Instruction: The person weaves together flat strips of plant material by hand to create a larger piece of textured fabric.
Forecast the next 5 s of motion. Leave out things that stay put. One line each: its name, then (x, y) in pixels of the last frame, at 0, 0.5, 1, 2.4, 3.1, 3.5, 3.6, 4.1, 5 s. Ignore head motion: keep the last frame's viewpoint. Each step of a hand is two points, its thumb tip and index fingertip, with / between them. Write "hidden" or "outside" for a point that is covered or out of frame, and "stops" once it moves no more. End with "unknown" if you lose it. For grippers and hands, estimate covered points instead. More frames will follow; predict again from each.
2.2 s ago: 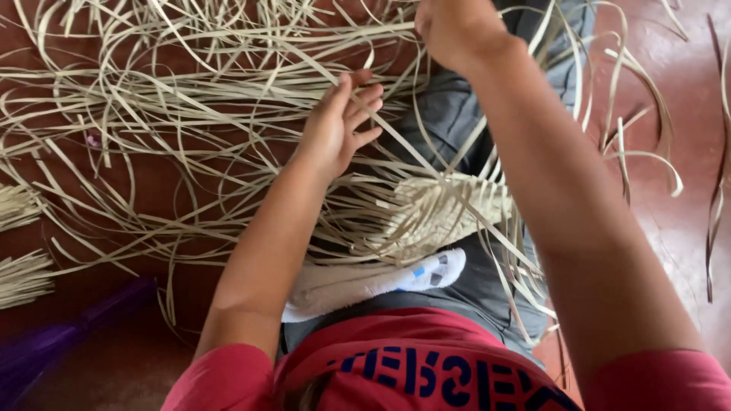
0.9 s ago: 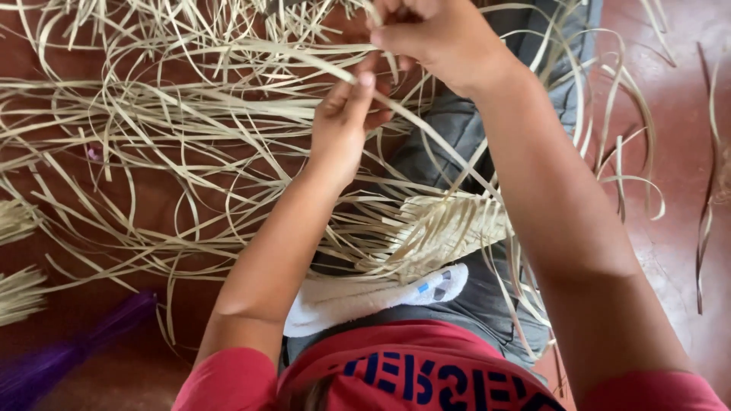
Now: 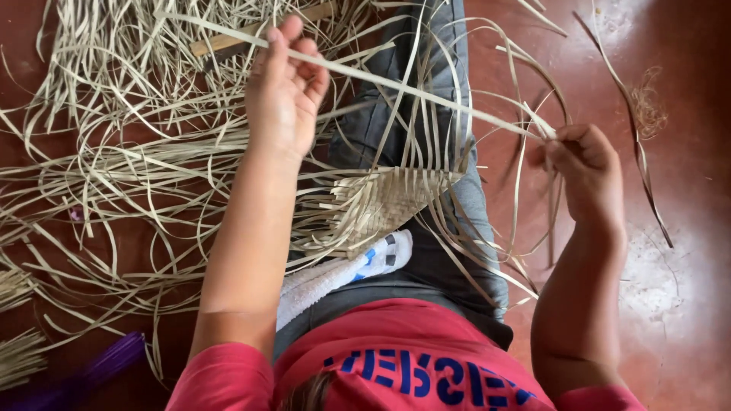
flat palm strip: (405, 89) (427, 129) (459, 152) (405, 119) (466, 164) (454, 158) (449, 164) (433, 168) (441, 171)
flat palm strip: (537, 119) (466, 134) (392, 120) (467, 131) (431, 119) (456, 134) (451, 142) (450, 133) (518, 109)
left hand: (283, 37)/(307, 30) (409, 112)/(435, 106) (452, 145)/(473, 135) (338, 74)/(338, 77) (463, 166)/(460, 160) (415, 155)/(417, 147) (410, 162)/(411, 155) (389, 171)/(390, 171) (407, 170)/(396, 172)
right hand: (544, 143)/(549, 143) (489, 177)/(491, 169) (482, 164)/(481, 151) (503, 180)/(502, 184) (479, 167)/(479, 170) (489, 173)/(494, 161) (482, 179)/(488, 167) (480, 170)/(483, 173) (536, 161)/(530, 158)

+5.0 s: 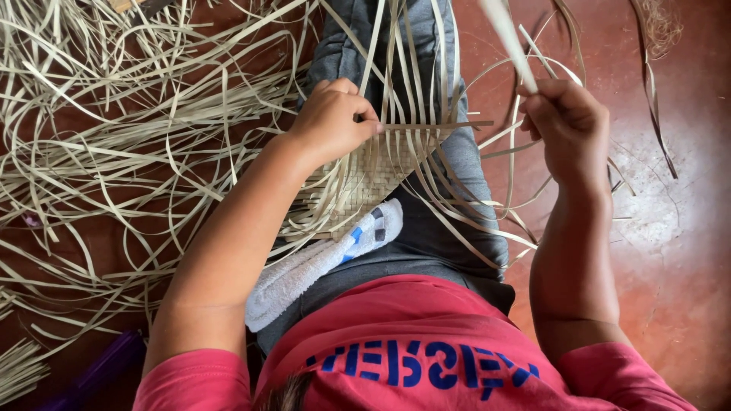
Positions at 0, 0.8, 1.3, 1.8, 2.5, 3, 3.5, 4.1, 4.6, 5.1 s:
woven palm mat piece: (368, 174) (368, 174) (372, 173) (373, 173) (372, 177) (377, 175) (375, 175) (376, 175) (378, 175) (384, 169)
flat palm strip: (423, 126) (408, 129) (414, 129) (422, 128) (420, 133) (430, 124) (429, 124) (431, 124) (404, 126) (492, 115)
flat palm strip: (508, 40) (408, 126) (414, 128) (422, 127) (420, 132) (431, 123) (429, 123) (431, 123) (403, 124) (491, 109)
left hand: (383, 128)/(371, 131) (364, 131)/(372, 128) (378, 133)/(378, 132) (375, 129)/(373, 130) (379, 134)/(378, 140) (381, 131)/(385, 136) (381, 132)/(385, 138) (382, 125)/(375, 142) (389, 124)/(386, 134) (384, 122)/(391, 125)
right hand: (530, 103)/(524, 100) (455, 127)/(454, 116) (456, 127)/(460, 117) (471, 130)/(468, 123) (463, 136)/(460, 130) (486, 124)/(481, 117) (483, 124)/(481, 120) (500, 105)/(490, 79) (414, 116)/(407, 112) (399, 114)/(410, 115)

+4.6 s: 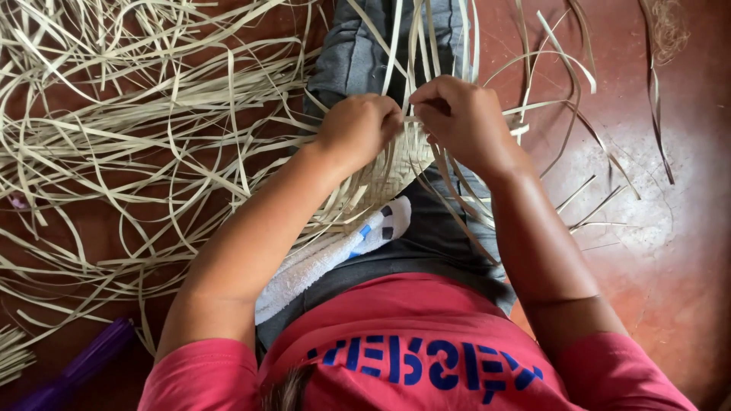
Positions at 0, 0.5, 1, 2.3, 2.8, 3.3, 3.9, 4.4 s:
flat palm strip: (411, 119) (500, 111) (478, 118) (449, 108) (513, 112) hidden hidden (433, 103)
flat palm strip: (411, 118) (500, 106) (478, 114) (450, 107) (507, 99) hidden hidden (433, 102)
left hand: (396, 117)/(391, 127) (390, 114)/(396, 117) (402, 117)/(400, 122) (405, 112)/(408, 114) (412, 109)/(409, 117) (410, 112)/(408, 117) (405, 106)/(403, 117) (408, 106)/(402, 119)
right hand: (424, 109)/(416, 105) (406, 107)/(418, 108) (398, 141)/(411, 146) (403, 150)/(413, 140) (427, 112)/(433, 118) (431, 68)/(432, 66) (443, 84)/(441, 60) (449, 58)/(443, 65)

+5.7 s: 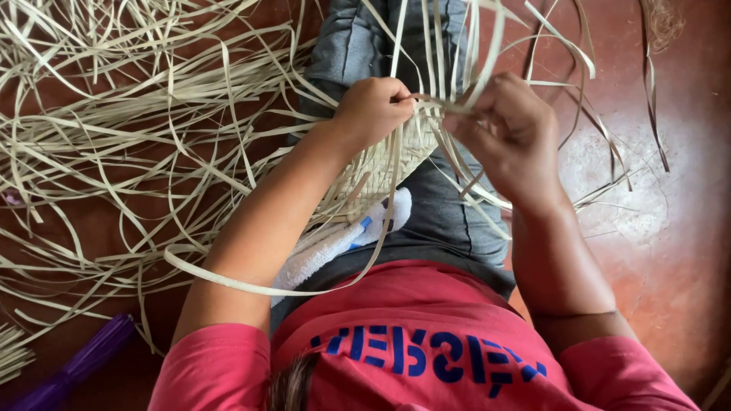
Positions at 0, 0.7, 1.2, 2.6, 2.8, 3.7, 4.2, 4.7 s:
woven palm mat piece: (386, 160) (386, 168) stops
left hand: (405, 109)/(402, 122) (409, 99)/(397, 121) (408, 112)/(393, 116) (413, 107)/(404, 122) (416, 106)/(399, 120) (428, 114)/(419, 127) (429, 119)/(423, 128) (435, 106)/(419, 123)
right hand: (445, 116)/(472, 123) (428, 92)/(444, 91) (430, 68)/(466, 69) (422, 128)/(429, 122) (480, 111)/(484, 102) (444, 78)/(443, 91) (444, 96)/(467, 116) (444, 100)/(458, 98)

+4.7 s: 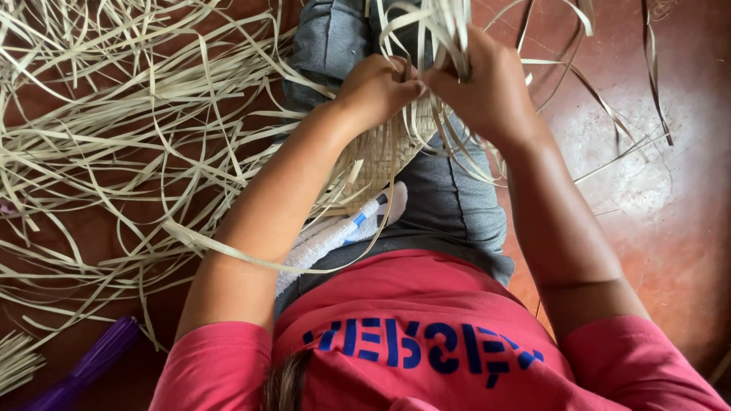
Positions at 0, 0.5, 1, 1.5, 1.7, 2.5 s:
woven palm mat piece: (383, 154) (380, 154) (369, 147) (373, 151) (374, 149) (382, 153)
right hand: (435, 78)/(449, 75) (434, 115)/(437, 110) (454, 99)/(456, 101) (432, 118)/(442, 117) (451, 130)/(463, 117) (437, 87)/(446, 110)

